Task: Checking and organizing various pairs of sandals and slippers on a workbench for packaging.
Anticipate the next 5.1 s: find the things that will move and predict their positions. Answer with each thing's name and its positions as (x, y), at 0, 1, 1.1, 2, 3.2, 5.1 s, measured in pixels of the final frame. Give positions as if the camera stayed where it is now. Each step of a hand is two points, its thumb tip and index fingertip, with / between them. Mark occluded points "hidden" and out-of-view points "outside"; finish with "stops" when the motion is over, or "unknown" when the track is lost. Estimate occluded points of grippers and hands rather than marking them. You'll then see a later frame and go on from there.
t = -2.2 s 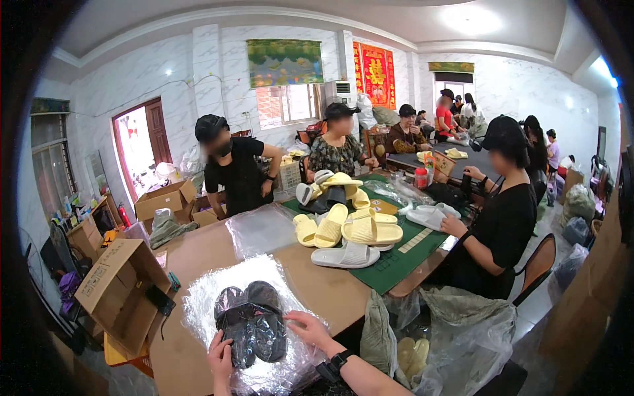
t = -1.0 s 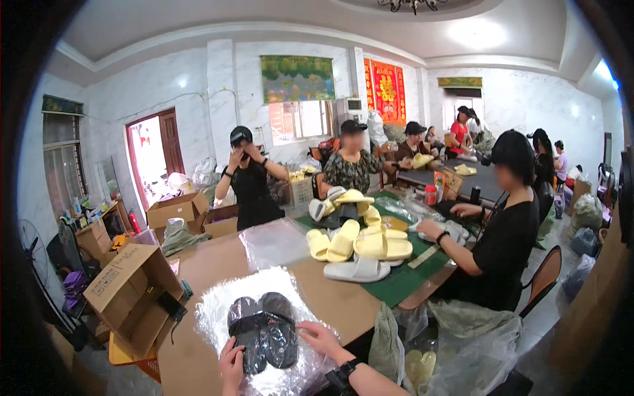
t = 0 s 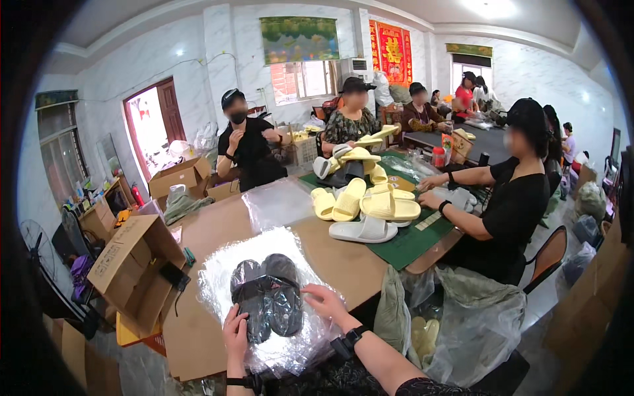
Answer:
left hand: (243, 321)/(246, 315) (246, 319)/(249, 313) (245, 321)/(247, 314) (246, 320)/(247, 314) (239, 318)/(232, 306) (245, 323)/(236, 311)
right hand: (307, 299)/(304, 290) outside outside (260, 347)/(262, 349) (274, 292)/(283, 295) (360, 247)/(357, 234)

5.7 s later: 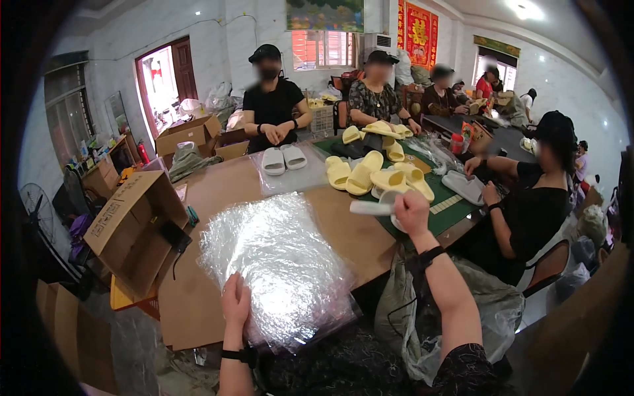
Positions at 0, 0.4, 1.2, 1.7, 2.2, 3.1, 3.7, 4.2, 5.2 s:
light grey slipper: (378, 206) (344, 204) (277, 280) (273, 202) (262, 245) (269, 244) (253, 268) (263, 269) (263, 265)
light grey slipper: (398, 218) (331, 231) (284, 265) (284, 265) (284, 265) (284, 265) (298, 271) (300, 266) (299, 260)
right hand: (398, 195)/(404, 205) (374, 177)/(377, 187) (304, 274)/(294, 275) (283, 188)/(282, 192) (299, 239)/(280, 225) (276, 245)/(280, 251) (278, 270)/(290, 264) (270, 265)/(289, 265) (267, 272)/(285, 256)

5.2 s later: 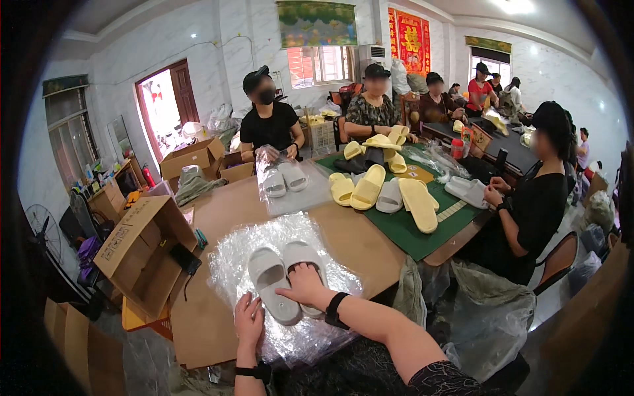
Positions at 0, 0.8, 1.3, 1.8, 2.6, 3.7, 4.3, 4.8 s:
light grey slipper: (272, 284) (291, 283) (389, 291) (372, 310) (538, 297) (395, 307) stops
light grey slipper: (306, 277) (324, 273) (405, 285) (390, 301) (553, 340) (378, 311) (373, 313) (371, 316)
left hand: (260, 311)/(258, 299) (261, 310)/(261, 301) (285, 321)/(269, 298) (318, 342)/(301, 308) (317, 335)/(300, 305) (297, 319)/(283, 298) stops
right hand: (277, 290)/(293, 274) (300, 273)/(310, 276) (396, 287)/(390, 294) (385, 305)/(381, 309) (456, 339)/(443, 330) (389, 314)/(387, 304) (385, 318)/(383, 308) (385, 322)/(384, 312)

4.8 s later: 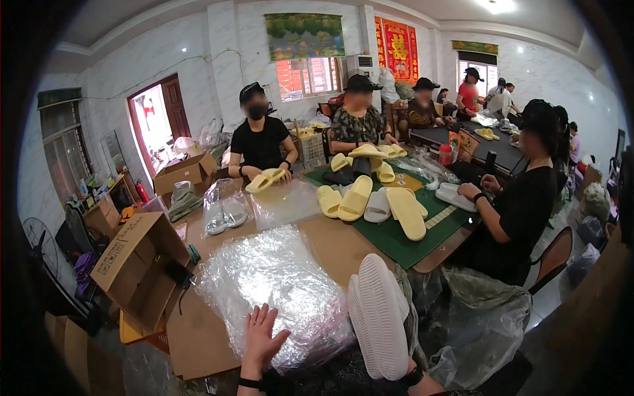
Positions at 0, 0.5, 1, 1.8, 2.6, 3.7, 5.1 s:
light grey slipper: (383, 317) (395, 311) (396, 308) (337, 335) (323, 363) (265, 301) (265, 301)
light grey slipper: (361, 325) (368, 322) (388, 321) (367, 297) (350, 327) (296, 290) (297, 289)
clear plastic bag: (281, 295) (281, 295) (277, 302) (273, 305) (272, 307) (284, 308) (284, 300)
left hand: (291, 333)/(275, 311) (294, 341)/(279, 313) (302, 333)/(295, 322) (273, 315)/(274, 312) (298, 326)/(302, 309) (255, 312)/(242, 296) (253, 320)/(240, 306)
right hand: (377, 331)/(375, 321) (384, 331)/(382, 320) (392, 325)/(396, 309) (364, 327)/(363, 318) (337, 344)/(346, 339) (320, 383)/(308, 374) (276, 294)/(285, 292)

